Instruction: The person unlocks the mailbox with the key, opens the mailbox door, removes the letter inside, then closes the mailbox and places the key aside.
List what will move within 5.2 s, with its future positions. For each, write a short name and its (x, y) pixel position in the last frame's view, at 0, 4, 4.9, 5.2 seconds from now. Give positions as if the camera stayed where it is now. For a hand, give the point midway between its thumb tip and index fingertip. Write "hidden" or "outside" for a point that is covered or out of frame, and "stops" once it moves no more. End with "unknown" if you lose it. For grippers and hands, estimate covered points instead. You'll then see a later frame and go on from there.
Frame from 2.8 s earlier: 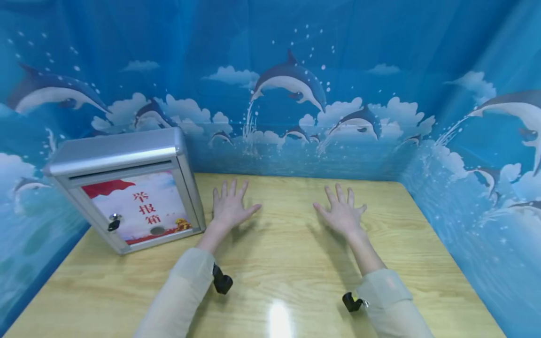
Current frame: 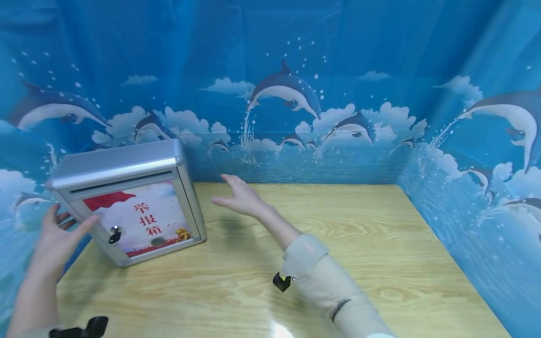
silver metal mailbox: (133, 206) (187, 180) (225, 176) (242, 176)
black-headed key: (114, 237) (167, 208) (204, 203) (219, 202)
left hand: (73, 209) (163, 182) (200, 178) (216, 177)
right hand: (215, 187) (227, 176) (260, 176) (275, 177)

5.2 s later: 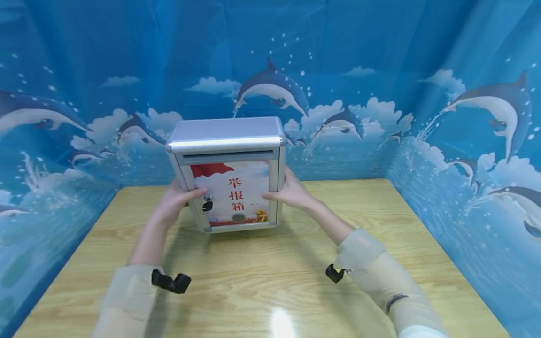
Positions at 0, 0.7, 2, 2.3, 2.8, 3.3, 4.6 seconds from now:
silver metal mailbox: (231, 177) (260, 180) (286, 186) stops
black-headed key: (207, 205) (235, 205) (260, 210) (261, 211) stops
left hand: (204, 179) (231, 178) (253, 184) (255, 185) (254, 185) (255, 185) (242, 166)
right hand: (265, 177) (291, 182) (313, 189) (314, 190) (314, 190) (314, 188) (320, 189)

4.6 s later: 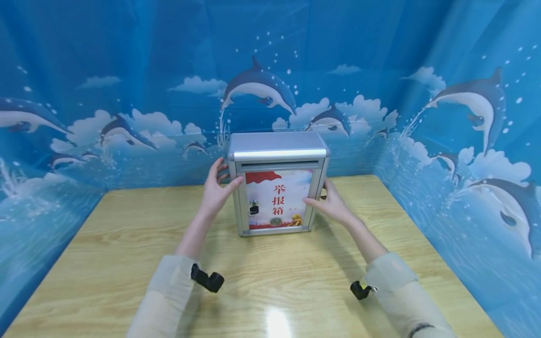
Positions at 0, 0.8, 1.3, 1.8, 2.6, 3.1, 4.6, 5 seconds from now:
left hand: (230, 166) (243, 154) (253, 154) stops
right hand: (309, 187) (322, 198) (290, 211) (265, 207) (250, 210) stops

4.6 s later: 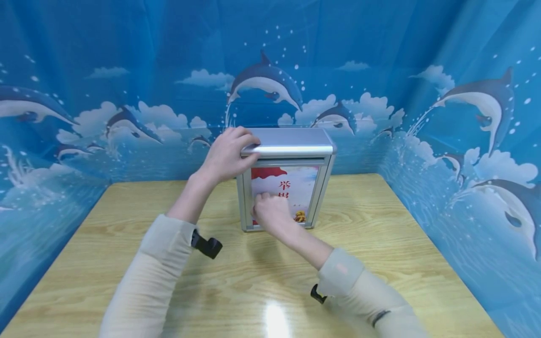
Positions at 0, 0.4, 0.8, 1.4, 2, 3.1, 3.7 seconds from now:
black-headed key: hidden hidden (259, 205) (261, 209) (269, 222) (299, 242) hidden
right hand: (259, 207) (259, 206) (260, 206) (262, 214) (269, 228) (297, 249) (320, 254)

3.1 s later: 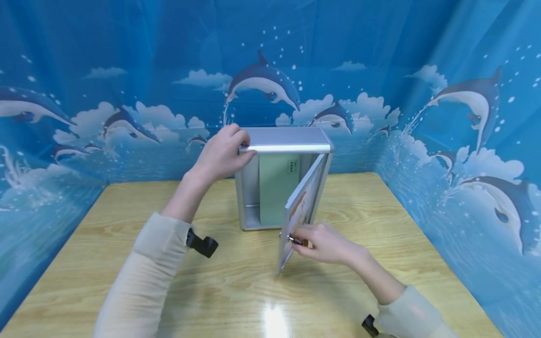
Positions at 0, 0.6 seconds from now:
left hand: (251, 150) (265, 161)
right hand: (295, 248) (318, 253)

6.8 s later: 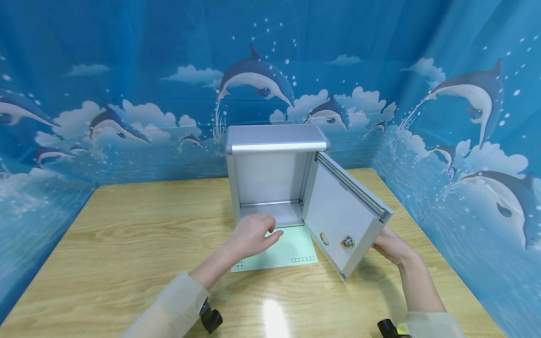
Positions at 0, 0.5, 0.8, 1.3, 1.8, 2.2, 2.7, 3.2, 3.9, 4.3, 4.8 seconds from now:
black-headed key: hidden hidden hidden hidden (307, 247) (289, 241) (271, 231) hidden hidden hidden (254, 199)
left hand: (275, 234) (261, 200) (254, 182) (242, 150) stops

